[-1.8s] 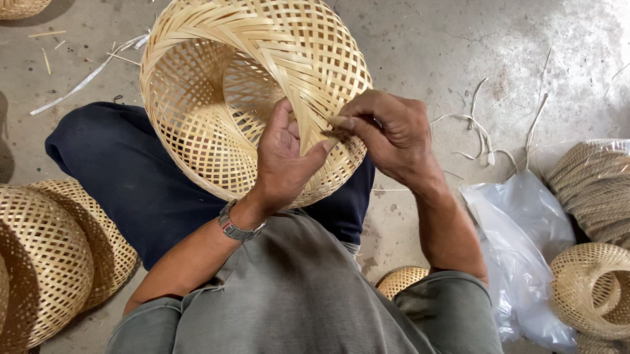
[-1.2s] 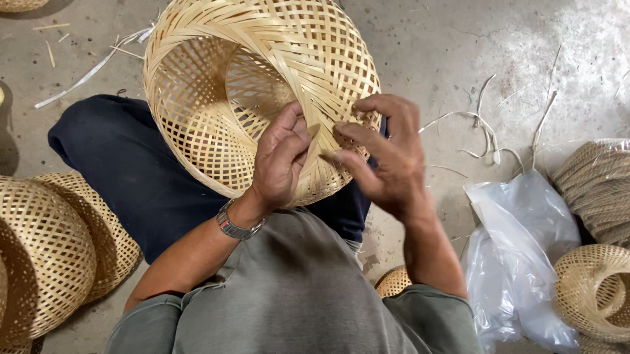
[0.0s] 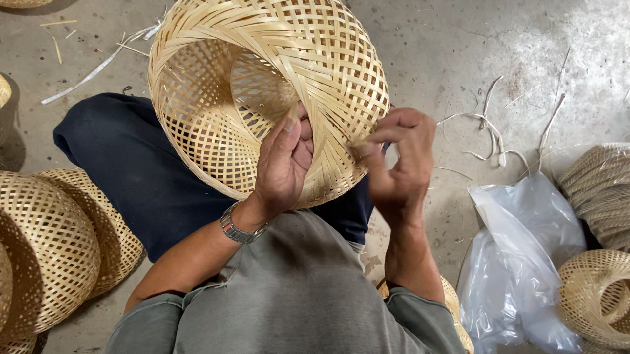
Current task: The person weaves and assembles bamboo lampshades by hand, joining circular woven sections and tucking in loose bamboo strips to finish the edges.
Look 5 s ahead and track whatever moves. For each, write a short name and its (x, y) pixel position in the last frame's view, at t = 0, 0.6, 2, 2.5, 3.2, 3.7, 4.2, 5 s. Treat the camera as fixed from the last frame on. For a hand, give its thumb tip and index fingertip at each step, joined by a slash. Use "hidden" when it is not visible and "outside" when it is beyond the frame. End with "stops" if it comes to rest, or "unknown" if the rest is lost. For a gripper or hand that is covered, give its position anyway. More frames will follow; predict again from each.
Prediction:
left hand: (288, 119)/(324, 94) (311, 130)/(326, 97) (330, 134)/(317, 81) (331, 135)/(317, 81) (295, 129)/(313, 104) (308, 139)/(323, 120) (323, 136)/(333, 120) (322, 135)/(329, 113)
right hand: (363, 135)/(372, 140) (355, 141)/(367, 149) (379, 147)/(360, 131) (358, 152)/(363, 139) (331, 167)/(354, 142) (324, 162)/(347, 149) (322, 167)/(341, 155) (322, 168)/(354, 151)

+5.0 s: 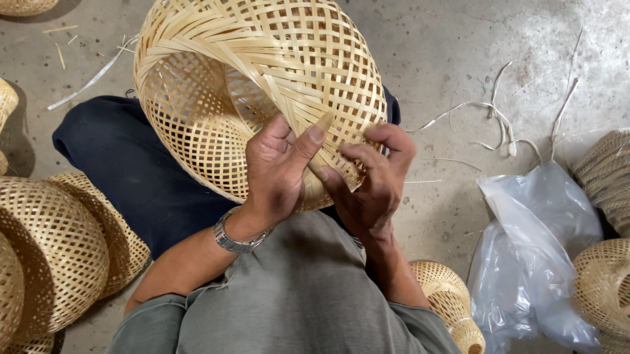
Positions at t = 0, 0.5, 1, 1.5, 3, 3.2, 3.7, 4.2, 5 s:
woven bamboo lampshade: (260, 96) (263, 96) (245, 45) outside (232, 8) (210, 3) outside outside outside
left hand: (316, 131)/(324, 108) (317, 133)/(323, 109) (335, 129)/(342, 109) (306, 71)/(299, 15) (313, 92)/(323, 79) (305, 112)/(314, 99) (295, 135)/(298, 134) (236, 124)/(101, 95) (216, 126)/(125, 65)
right hand: (319, 166)/(351, 147) (317, 167)/(352, 142) (358, 165)/(411, 98) (338, 136)/(342, 88) (351, 118)/(382, 39) (345, 76)/outside (330, 108)/(387, 16) (371, 80)/(370, 44) (351, 75)/(372, 22)

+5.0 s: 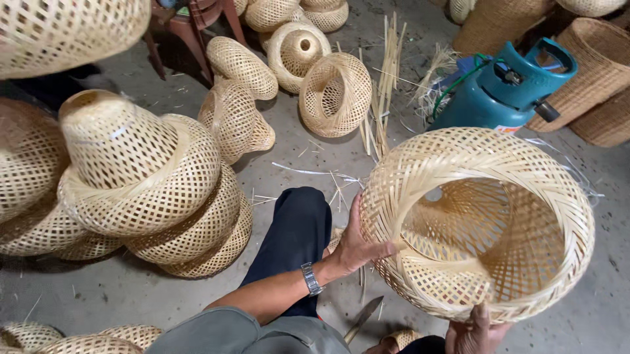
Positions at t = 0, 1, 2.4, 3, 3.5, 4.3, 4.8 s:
woven bamboo lampshade: (476, 224) (444, 195) (458, 206) (452, 239) (442, 250) (482, 222) (478, 226)
left hand: (392, 250)/(368, 188) (389, 207)/(356, 173) (382, 207)/(374, 158) (393, 223)/(385, 157) (389, 228)/(410, 158) (417, 202)/(419, 166) (419, 192)/(407, 163)
right hand: (481, 307)/(516, 291) (443, 258)/(500, 272) (552, 309)/(583, 286) (536, 319)/(594, 301) (483, 297)/(568, 257) (570, 314)/(552, 294) (546, 301)/(543, 284)

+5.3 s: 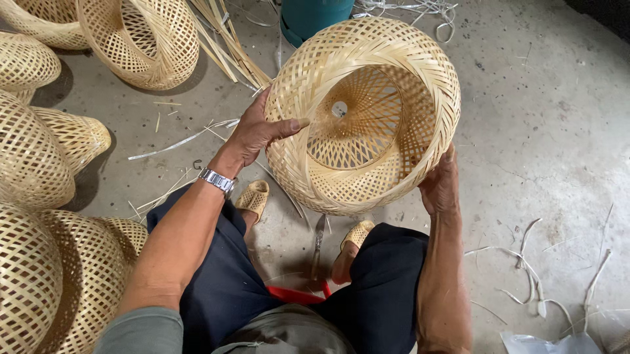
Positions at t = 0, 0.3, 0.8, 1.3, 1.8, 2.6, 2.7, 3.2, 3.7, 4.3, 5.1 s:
woven bamboo lampshade: (362, 115) (371, 118) (388, 77) (395, 86) (365, 89) (376, 86) (378, 77) (384, 90) (379, 105) (356, 108) (359, 104)
left hand: (297, 125)/(286, 87) (300, 132)/(287, 101) (310, 141)/(304, 109) (291, 157)/(252, 85) (311, 125)/(269, 87) (292, 128)/(261, 100) (299, 125)/(277, 95) (325, 138)/(289, 98) (327, 135)/(285, 107) (322, 132)/(270, 111) (320, 131)/(275, 114)
right hand: (449, 154)/(440, 129) (472, 152)/(455, 125) (372, 211)/(387, 166) (452, 175)/(435, 144) (420, 155)/(442, 126) (418, 170)/(459, 136) (421, 164)/(462, 131) (410, 146)/(456, 132) (406, 146)/(451, 131) (375, 172)/(412, 139) (346, 187)/(379, 148)

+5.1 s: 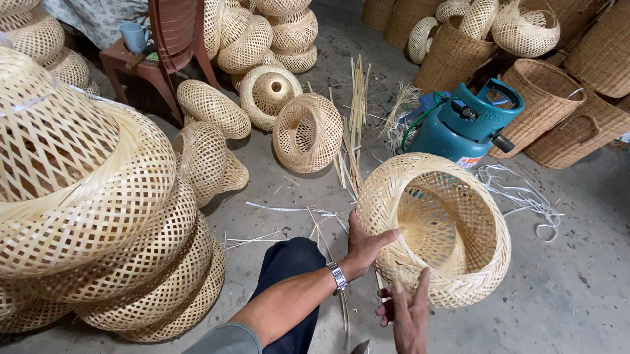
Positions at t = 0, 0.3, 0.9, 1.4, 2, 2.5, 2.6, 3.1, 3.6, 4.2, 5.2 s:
woven bamboo lampshade: (433, 230) (433, 230) (435, 232) (436, 233) (438, 234) (426, 210) (426, 196) (412, 196) (417, 206) (426, 217) (430, 238)
left hand: (395, 234)/(366, 208) (396, 234)/(367, 209) (395, 233)/(366, 208) (395, 234)/(369, 211) (396, 234)/(370, 209) (399, 232)/(359, 189) (397, 232)/(361, 182) (374, 234)/(390, 235) (379, 241)/(398, 248) (386, 251)/(405, 254) (390, 262)/(411, 269)
right hand: (396, 289)/(435, 274) (394, 283)/(431, 274) (385, 284)/(432, 274) (380, 287)/(430, 269) (380, 285)/(432, 271) (392, 285)/(432, 271) (401, 281)/(437, 270) (448, 298)/(478, 291) (412, 259)/(452, 236) (422, 268)/(449, 243) (461, 261)/(480, 249)

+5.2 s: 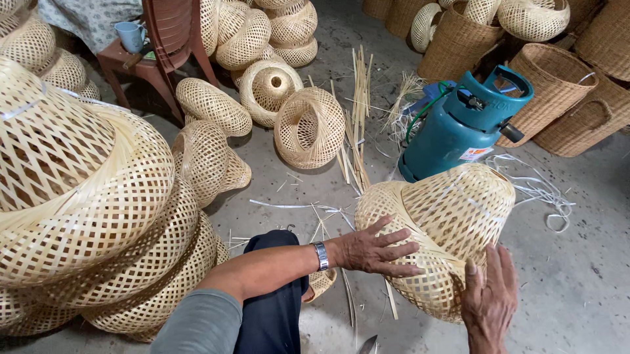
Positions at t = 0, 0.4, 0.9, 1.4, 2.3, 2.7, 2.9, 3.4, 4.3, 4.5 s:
woven bamboo lampshade: (437, 239) (441, 199) (431, 195) (432, 198) (427, 216) (425, 213) (417, 221) (410, 229) (391, 207) (390, 203)
left hand: (396, 267)/(418, 274) (398, 250)/(393, 202) (364, 202)/(357, 172) (367, 210)/(360, 173) (356, 193)/(359, 174) (355, 188)/(360, 175) (357, 187)/(364, 182) (358, 186)/(364, 188) (346, 181)/(325, 177) (348, 182)/(323, 178)
right hand: (472, 263)/(492, 249) (527, 281)/(515, 288) (546, 294)/(536, 263) (471, 268)/(528, 261) (518, 288)/(548, 266) (511, 275)/(521, 251) (513, 272)/(506, 249) (500, 267)/(498, 249) (432, 254)/(460, 256) (436, 251)/(456, 250)

